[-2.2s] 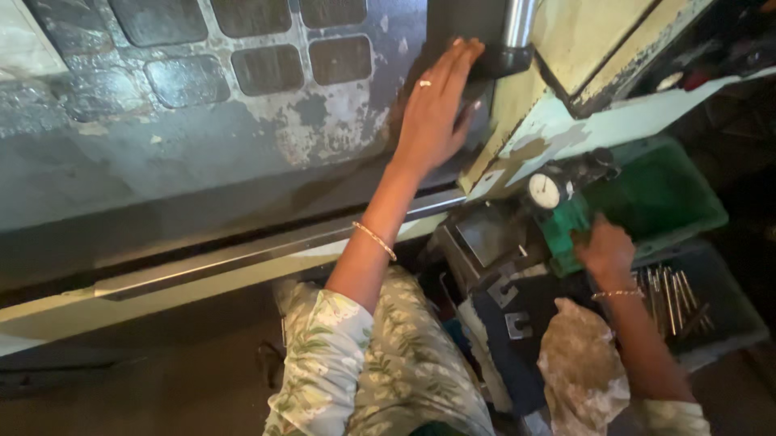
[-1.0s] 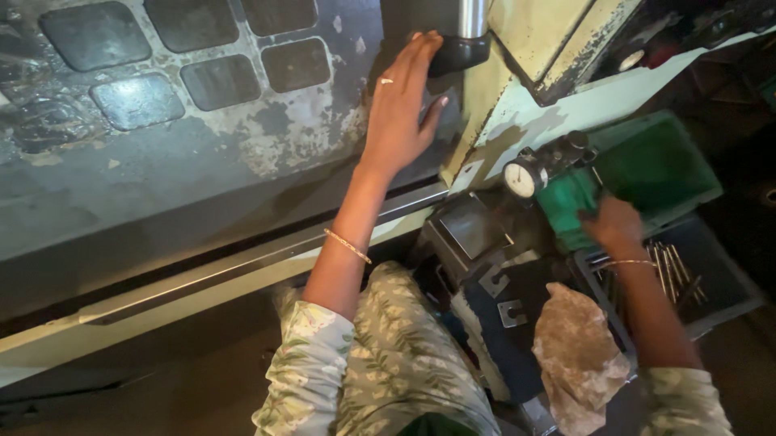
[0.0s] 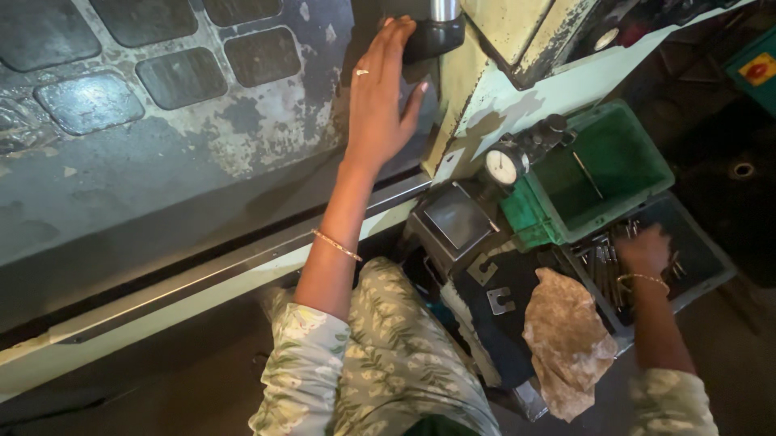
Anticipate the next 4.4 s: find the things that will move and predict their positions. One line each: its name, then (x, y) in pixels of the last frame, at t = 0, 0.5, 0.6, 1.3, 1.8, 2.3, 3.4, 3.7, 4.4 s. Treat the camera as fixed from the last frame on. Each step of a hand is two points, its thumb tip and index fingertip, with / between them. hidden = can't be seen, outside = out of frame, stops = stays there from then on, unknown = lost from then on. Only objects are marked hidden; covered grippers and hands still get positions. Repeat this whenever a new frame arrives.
grey plastic bin of metal rods: (655, 260) (646, 264) (649, 263) (653, 263) (648, 268) (645, 276) (653, 271) (657, 269) (654, 279)
left hand: (422, 83)/(407, 26) (418, 76)/(406, 24) (416, 78)/(406, 23) (418, 80)/(406, 23) (423, 80)/(406, 24) (412, 77)/(399, 24) (404, 72)/(399, 24) (408, 77)/(399, 23) (417, 80)/(407, 24)
right hand: (616, 235)/(651, 223) (570, 268)/(589, 278) (570, 269)/(590, 282) (575, 276)/(597, 300) (639, 265)/(657, 266) (699, 252)/(724, 237) (579, 283)/(592, 280) (579, 286)/(589, 284) (542, 221)/(567, 197)

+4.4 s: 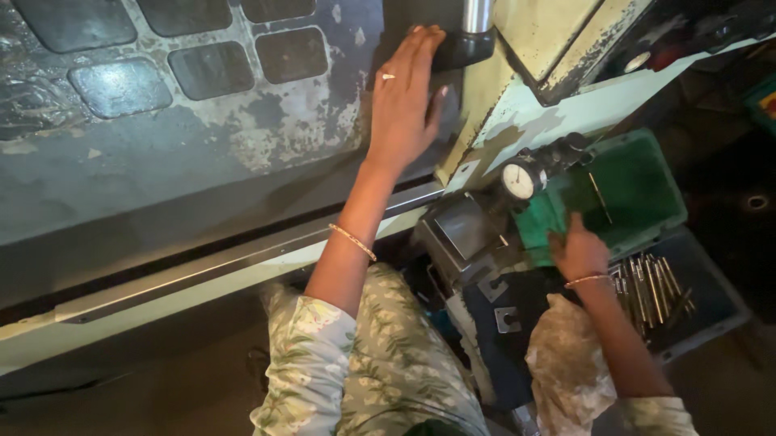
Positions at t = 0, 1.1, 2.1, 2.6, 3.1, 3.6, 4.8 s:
green plastic bin: (610, 197) (599, 193) (603, 218) stops
left hand: (440, 90)/(435, 34) (438, 88)/(429, 32) (447, 92)/(442, 35) (443, 90)/(438, 34) (444, 92)/(437, 38) (442, 97)/(440, 42) (426, 106)/(424, 51)
right hand: (549, 236)/(576, 214) (526, 232)/(546, 212) (695, 291)/(694, 291) (595, 284)/(602, 281) (585, 285)/(596, 282) (651, 284)/(657, 288) outside

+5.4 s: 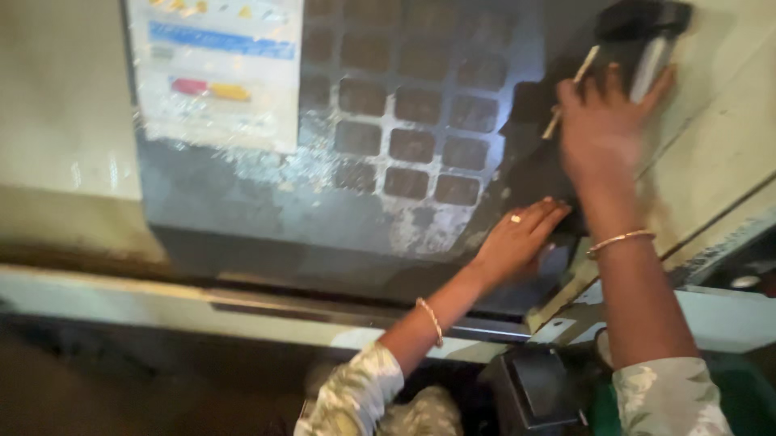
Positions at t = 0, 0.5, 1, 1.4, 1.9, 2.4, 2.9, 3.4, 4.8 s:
plain steel rod: (570, 92) (531, 98) (543, 132) stops
left hand: (550, 247)/(567, 207) (479, 107)/(473, 84) (476, 108)/(476, 72) (470, 116)/(472, 86) stops
right hand: (576, 107)/(572, 81) (527, 117)/(524, 103) (526, 124)/(529, 125) (528, 127)/(529, 124) (528, 132)/(544, 107) (528, 129)/(527, 128) stops

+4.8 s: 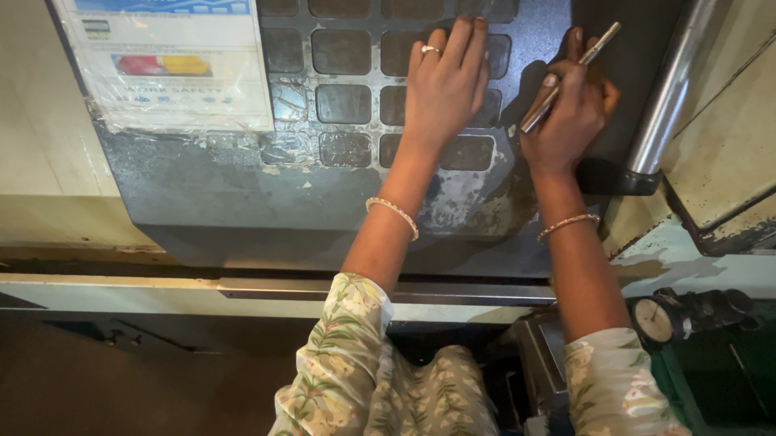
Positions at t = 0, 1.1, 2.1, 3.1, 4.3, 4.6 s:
grey sliding machine door with window grid: (392, 138) (392, 138) (392, 138) (398, 147) (156, 139) (168, 130)
plain steel rod: (571, 76) (570, 77) (568, 85) (516, 187) (473, 231) (433, 178)
left hand: (481, 55)/(477, 17) (482, 58)/(476, 20) (492, 44)/(480, 30) (726, 79)/(686, 85) (375, 92)/(338, 94) (382, 120)/(347, 109)
right hand: (552, 74)/(554, 67) (554, 73)/(567, 46) (551, 78)/(553, 73) (505, 202)/(507, 192) (469, 230)/(493, 189) (426, 174)/(423, 153)

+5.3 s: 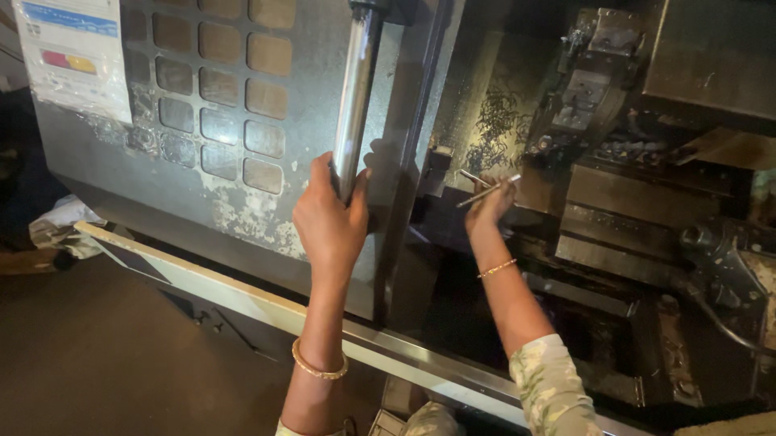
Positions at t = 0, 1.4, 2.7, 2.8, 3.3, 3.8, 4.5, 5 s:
grey sliding machine door with window grid: (213, 150) (212, 149) (216, 152) (216, 153) (214, 155) (211, 141) (299, 177) (428, 227)
plain steel rod: (489, 190) (450, 175) (450, 175) (452, 177) (448, 174) (448, 174) hidden hidden
shiny machined steel rod: (472, 177) (462, 190) (464, 189) (467, 187) (485, 185) (435, 303) outside outside
left hand: (366, 171)/(334, 157) (363, 171)/(328, 158) (357, 171)/(327, 160) (358, 171)/(328, 159) (361, 179)/(328, 166) (352, 172)/(343, 163) (462, 203)/(441, 198) (704, 306)/(662, 278)
right hand: (506, 178)/(504, 177) (447, 201)/(471, 179) (451, 190)/(465, 176) (457, 181)/(467, 179) (467, 176)/(473, 176) (454, 307)/(437, 299) outside outside

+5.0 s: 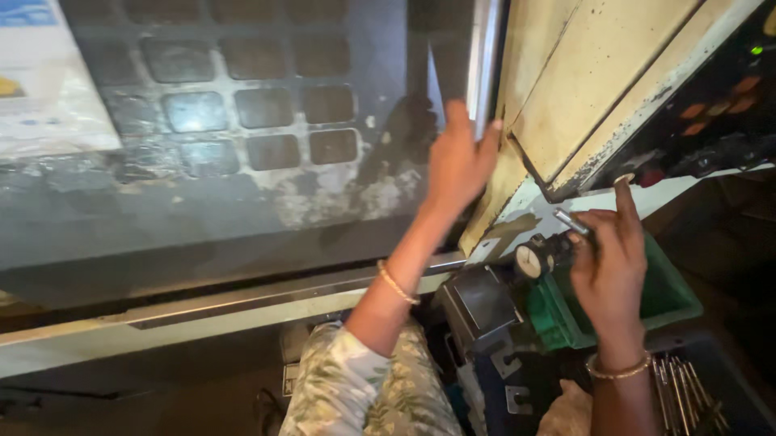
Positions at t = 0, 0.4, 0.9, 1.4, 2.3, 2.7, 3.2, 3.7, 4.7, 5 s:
grey sliding machine door with window grid: (269, 148) (295, 153) (289, 149) stops
shiny machined steel rod: (574, 224) (579, 216) (669, 293) (540, 316) (483, 290) (483, 289) (486, 287) (488, 283) (491, 277) (493, 275)
left hand: (498, 120)/(470, 113) (524, 123)/(495, 103) (519, 123)/(493, 101) (521, 122)/(493, 95) (519, 117)/(490, 95) (517, 115)/(489, 99) (520, 116)/(496, 106) (518, 117)/(494, 106) (518, 116)/(494, 104) (517, 115)/(494, 98)
right hand: (581, 235)/(582, 215) (589, 229)/(588, 206) (675, 307)/(677, 305) (528, 331)/(535, 320) (473, 298)/(480, 289) (468, 301)/(475, 293) (471, 303)/(473, 288) (472, 299)/(476, 285) (477, 290)/(481, 278) (477, 289)/(482, 277)

